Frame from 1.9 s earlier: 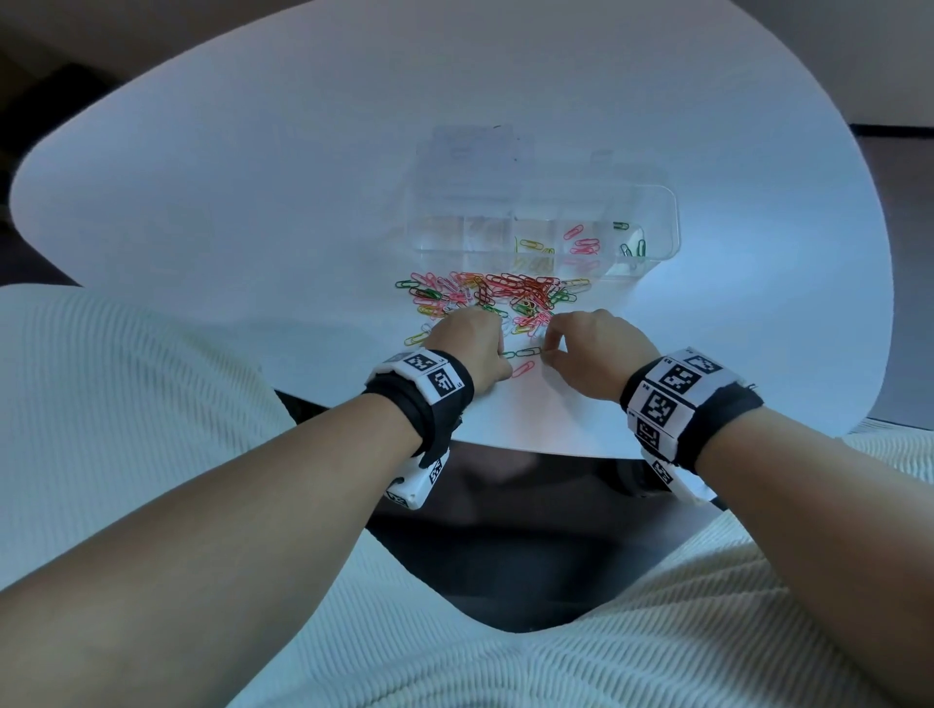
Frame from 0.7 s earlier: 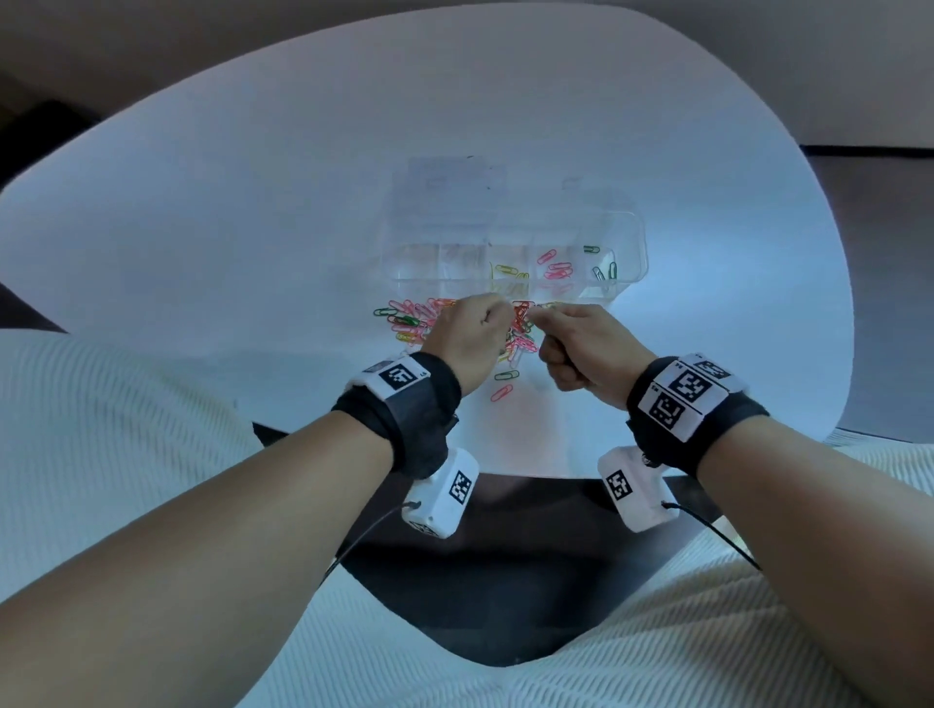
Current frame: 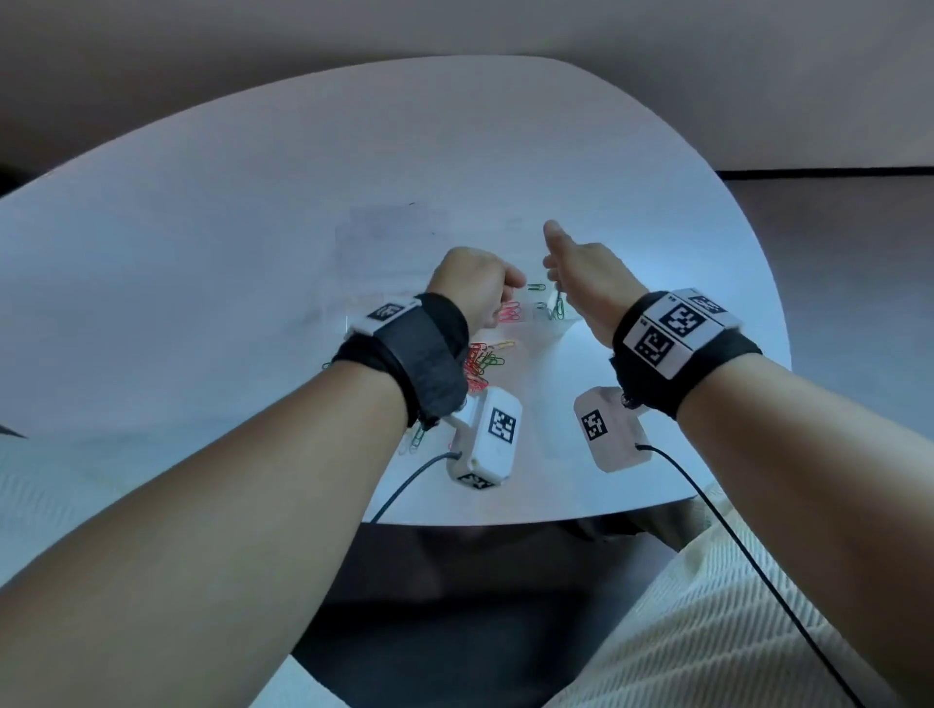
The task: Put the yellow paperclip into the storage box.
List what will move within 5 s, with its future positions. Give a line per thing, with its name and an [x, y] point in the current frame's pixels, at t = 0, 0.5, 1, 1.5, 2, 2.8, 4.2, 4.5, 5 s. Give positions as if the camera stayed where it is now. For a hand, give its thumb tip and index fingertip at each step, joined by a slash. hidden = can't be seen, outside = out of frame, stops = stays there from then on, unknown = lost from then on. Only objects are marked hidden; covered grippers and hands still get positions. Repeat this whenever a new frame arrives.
yellow paperclip: hidden hidden hidden hidden hidden hidden [404, 383] [395, 365] [390, 336]
left hand: [494, 286]/[523, 290] [588, 255]/[586, 270] [438, 352]/[458, 358] [362, 399]/[373, 400] [338, 407]/[355, 399] [366, 409]/[380, 411] [400, 385]/[395, 383] [384, 373]/[386, 374] [380, 345]/[375, 346]
right hand: [545, 218]/[532, 272] [655, 193]/[616, 218] [527, 376]/[505, 367] [473, 445]/[458, 443] [390, 432]/[400, 430] [453, 419]/[452, 423] [433, 413]/[431, 403] [429, 399]/[415, 391] [405, 422]/[428, 421]

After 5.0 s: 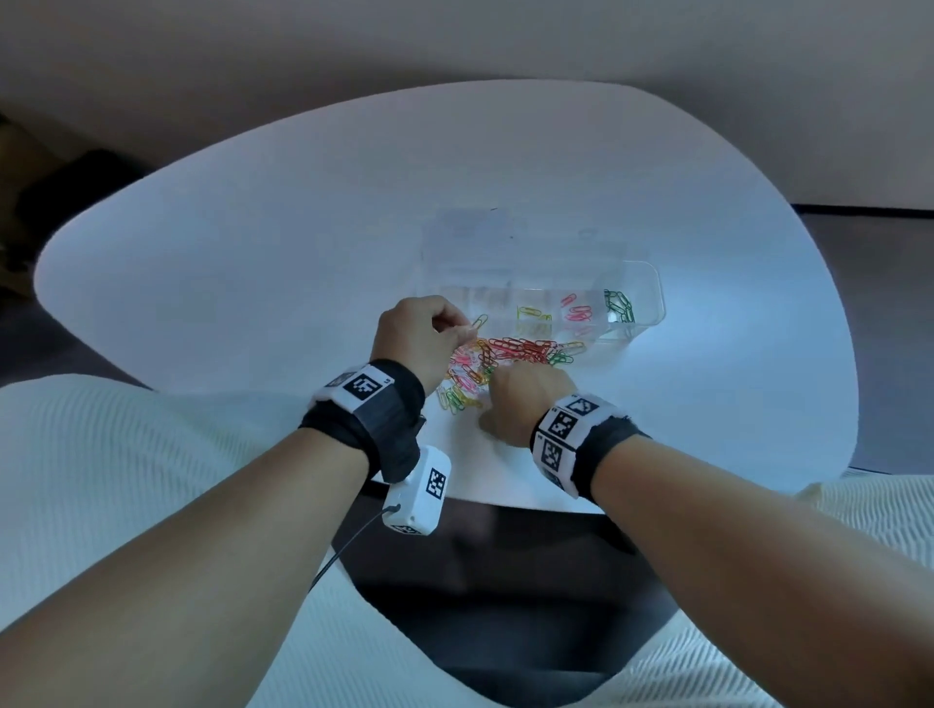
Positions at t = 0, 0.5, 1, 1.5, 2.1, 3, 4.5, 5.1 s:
yellow paperclip: [479, 323] [512, 300] [542, 274] [536, 296] stops
left hand: [472, 329]/[469, 329] [503, 306]/[502, 308] [531, 274]/[533, 280] [523, 311]/[539, 310] [521, 377]/[534, 362] [517, 377]/[515, 381] [496, 352]/[503, 370] [536, 420]/[530, 409]
right hand: [483, 404]/[506, 405] [564, 317]/[578, 314] [568, 199]/[553, 240] [575, 363]/[567, 370] [552, 393]/[549, 395] [572, 375]/[564, 384] [585, 370]/[560, 375] [551, 400]/[567, 397]

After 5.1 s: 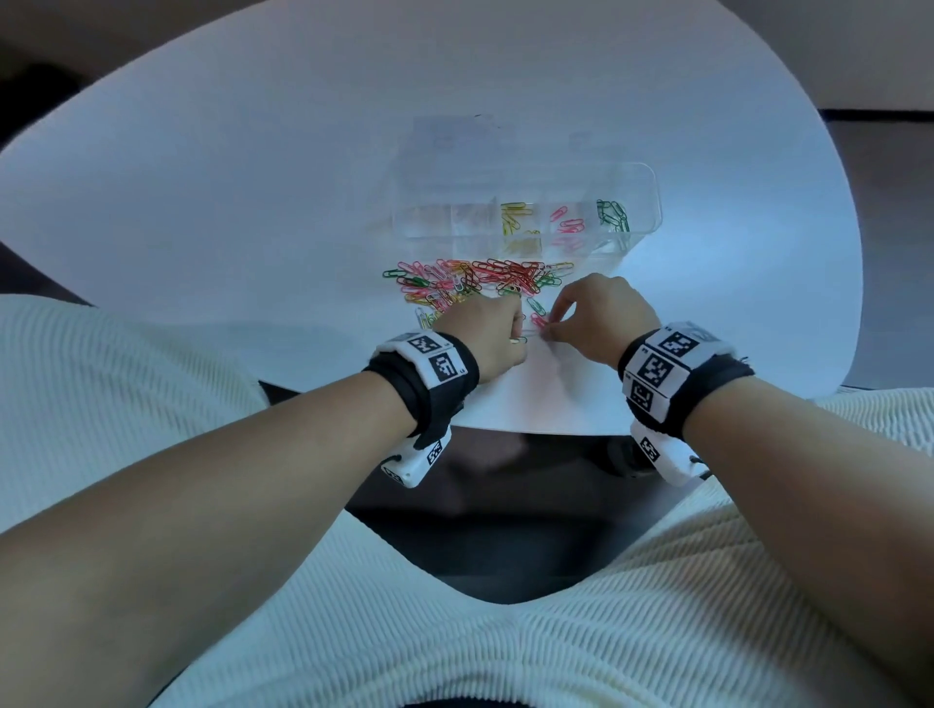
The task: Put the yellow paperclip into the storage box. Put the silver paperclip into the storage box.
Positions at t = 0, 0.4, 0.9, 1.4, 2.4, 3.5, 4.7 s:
left hand: [520, 344]/[513, 334] [505, 341]/[499, 345] [507, 298]/[503, 304] [521, 355]/[524, 344] [513, 325]/[509, 331] [544, 151]/[541, 174] [432, 303]/[442, 303]
right hand: [536, 324]/[553, 321] [543, 319]/[555, 324] [579, 285]/[603, 282] [573, 298]/[581, 288] [546, 312]/[561, 326] [570, 109]/[562, 165] [498, 337]/[504, 326]

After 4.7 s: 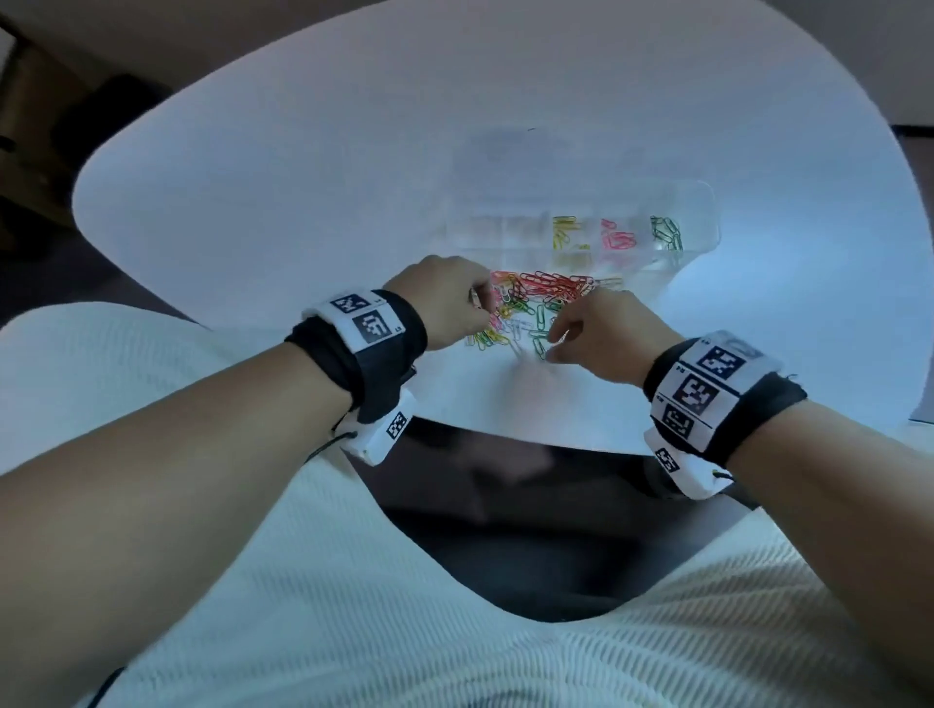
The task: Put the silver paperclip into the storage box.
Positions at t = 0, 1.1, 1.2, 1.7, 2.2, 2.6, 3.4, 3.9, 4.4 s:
left hand: [483, 314]/[492, 315] [527, 320]/[525, 316] [529, 309]/[527, 309] [529, 303]/[535, 305] [538, 326]/[522, 325] [505, 221]/[496, 234] [475, 200]/[496, 252] [452, 309]/[453, 318] [466, 330]/[476, 324]
right hand: [545, 350]/[550, 340] [549, 331]/[540, 320] [559, 319]/[544, 313] [536, 361]/[519, 357] [537, 353]/[548, 357] [578, 303]/[573, 298] [607, 239]/[544, 280] [590, 280]/[584, 299] [573, 345]/[567, 334]

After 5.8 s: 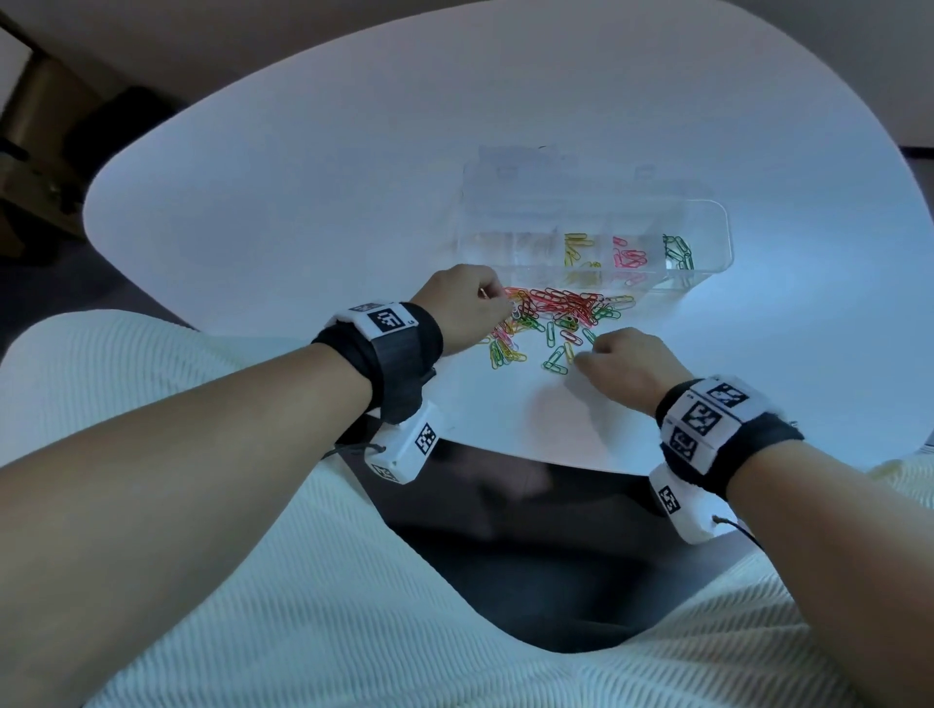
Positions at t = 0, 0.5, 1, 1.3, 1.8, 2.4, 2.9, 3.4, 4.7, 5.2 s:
bunch of silver paperclips: hidden [589, 235] [566, 240] [553, 243] [534, 247] stops
left hand: [503, 300]/[506, 311] [497, 215]/[507, 209] [505, 203]/[521, 197] [561, 183]/[557, 203] [550, 339]/[555, 339] [549, 360]/[563, 363] [556, 357]/[560, 354] [543, 363]/[535, 365] [529, 361]/[541, 358] [572, 303]/[574, 298]
right hand: [588, 360]/[604, 378] [572, 216]/[578, 208] [549, 145]/[545, 202] [621, 150]/[601, 184] [617, 332]/[608, 333] [592, 334]/[599, 335] [626, 338]/[623, 346] [572, 323]/[569, 319] [551, 329]/[561, 326] [619, 285]/[634, 301]

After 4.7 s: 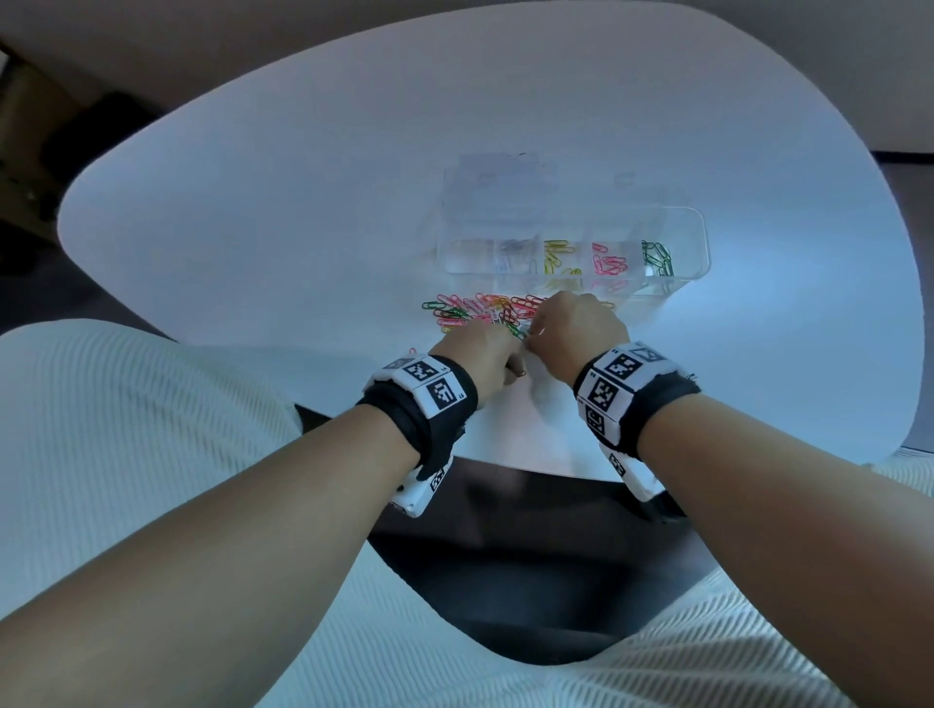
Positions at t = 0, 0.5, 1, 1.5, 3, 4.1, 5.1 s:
bunch of green paperclips: hidden [556, 309] [645, 229] [655, 257] stops
left hand: [509, 369]/[522, 366] [550, 312]/[552, 306] [641, 237]/[646, 231] [652, 231]/[676, 216] [452, 350]/[466, 346] [458, 326]/[459, 325] [477, 285]/[493, 302]
right hand: [532, 336]/[542, 333] [597, 293]/[611, 309] [673, 178]/[672, 194] [687, 235]/[675, 239] [526, 365]/[512, 340] [513, 334]/[496, 324] [574, 305]/[592, 310]

